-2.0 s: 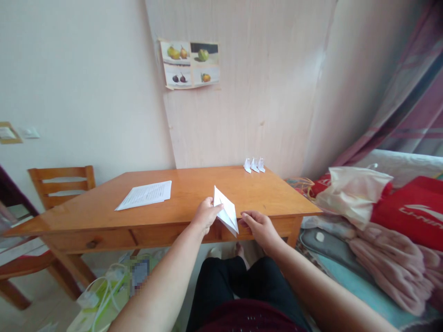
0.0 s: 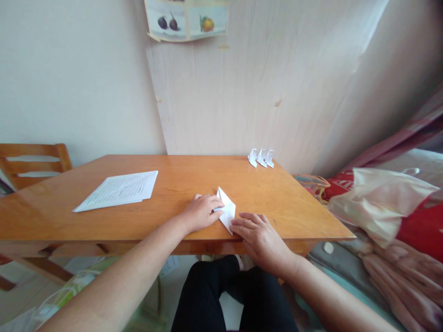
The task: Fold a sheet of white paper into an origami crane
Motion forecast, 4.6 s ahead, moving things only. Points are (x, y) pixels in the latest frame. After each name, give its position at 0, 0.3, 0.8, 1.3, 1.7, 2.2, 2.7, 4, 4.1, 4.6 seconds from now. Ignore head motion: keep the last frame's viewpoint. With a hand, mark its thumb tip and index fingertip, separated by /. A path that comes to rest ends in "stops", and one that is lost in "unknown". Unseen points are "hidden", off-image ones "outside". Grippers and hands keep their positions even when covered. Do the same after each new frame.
left hand: (221, 213)/(227, 209) (220, 212)/(226, 208) (217, 197)/(224, 198) (231, 202)/(233, 193) (233, 204)/(233, 194) (234, 207)/(233, 194) (237, 210)/(231, 192) unknown
right hand: (243, 237)/(228, 229) (242, 236)/(228, 231) (228, 248)/(221, 230) (228, 249)/(221, 230) (231, 245)/(223, 227) (229, 251)/(223, 225) (229, 267)/(225, 230) stops

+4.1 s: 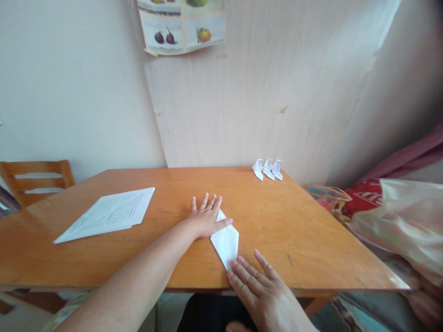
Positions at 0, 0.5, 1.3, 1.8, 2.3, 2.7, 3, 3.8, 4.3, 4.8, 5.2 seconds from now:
folded white origami paper: (225, 241) (225, 241) (225, 242) (224, 240) (227, 240) (225, 241) (228, 245) (230, 250) (232, 250) stops
right hand: (232, 326)/(224, 275) (229, 324)/(225, 276) (235, 323)/(226, 274) (233, 317)/(226, 274) (236, 316)/(226, 275) (237, 309)/(226, 277) (255, 283)/(243, 276) (229, 280)/(228, 251) (228, 291)/(233, 253) (258, 282)/(255, 253) (278, 263)/(273, 248)

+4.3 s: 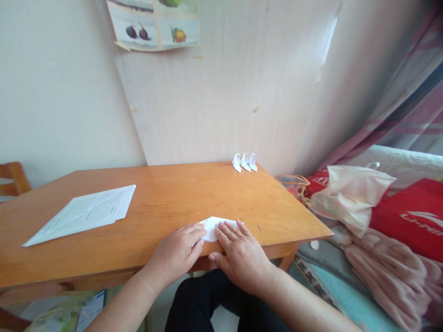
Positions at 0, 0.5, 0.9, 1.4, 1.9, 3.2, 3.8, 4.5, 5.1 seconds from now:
right hand: (211, 258)/(215, 231) (235, 248)/(233, 228) (250, 232)/(247, 223) (213, 232)/(211, 221) (241, 228)/(236, 221) (222, 239)/(222, 242) (222, 239)/(220, 242) (222, 235)/(223, 243) (225, 229)/(225, 235)

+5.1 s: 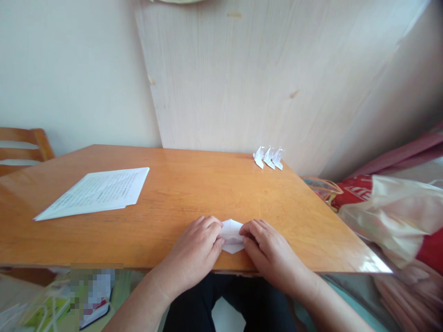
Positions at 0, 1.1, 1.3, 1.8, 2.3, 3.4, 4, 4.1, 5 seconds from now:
left hand: (220, 238)/(223, 241) (214, 235)/(222, 228) (215, 238)/(223, 232) (216, 235)/(223, 234) (215, 236)/(220, 241) (218, 242)/(236, 238) (220, 240)/(235, 239) stops
right hand: (247, 237)/(246, 245) (242, 238)/(245, 246) (243, 238)/(245, 246) (242, 236)/(244, 244) (242, 236)/(242, 242) (241, 237)/(243, 243) (251, 243)/(240, 238) (247, 250)/(234, 240) (247, 267)/(236, 241)

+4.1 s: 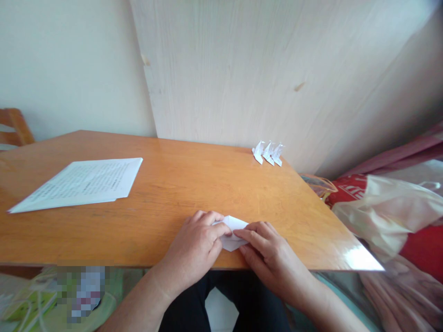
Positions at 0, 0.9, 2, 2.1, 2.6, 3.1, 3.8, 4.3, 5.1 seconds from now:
folded white origami paper: (233, 232) (233, 232) (237, 233) (237, 233) (236, 228) (229, 231) (225, 231) stops
left hand: (218, 237)/(233, 237) (219, 236)/(230, 238) (219, 236)/(233, 237) (220, 235)/(233, 237) (221, 235)/(235, 236) (202, 233)/(218, 229) (198, 240)/(208, 243) stops
right hand: (246, 248)/(233, 238) (246, 265)/(235, 239) (265, 269)/(258, 243) (266, 261)/(260, 240) (234, 256)/(223, 246) (232, 258)/(228, 259) (232, 253)/(229, 253) (229, 255)/(226, 253) (227, 257)/(220, 250)

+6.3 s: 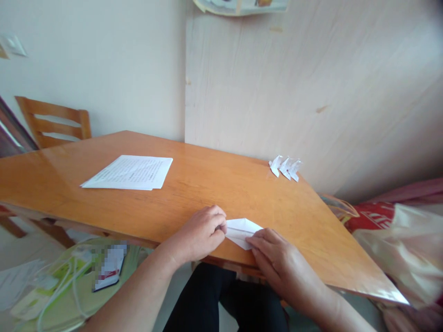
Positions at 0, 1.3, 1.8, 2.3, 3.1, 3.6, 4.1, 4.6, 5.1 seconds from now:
folded white origami paper: (241, 232) (245, 233) (243, 232) (243, 232) (250, 233) (251, 233) (252, 233) (249, 232) (249, 237)
left hand: (220, 230)/(224, 237) (232, 231)/(224, 231) (224, 230)/(223, 232) (221, 225)/(226, 223) (239, 246)/(253, 242) (240, 245)/(252, 242) (242, 249)/(254, 240) (248, 253)/(249, 235) (252, 258)/(250, 237)
right hand: (257, 249)/(249, 253) (258, 251)/(250, 252) (259, 252)/(250, 251) (259, 252)/(248, 249) (264, 255)/(256, 253) (272, 256)/(261, 250) (287, 253)/(277, 242) (275, 265)/(266, 253) (244, 315)/(234, 286)

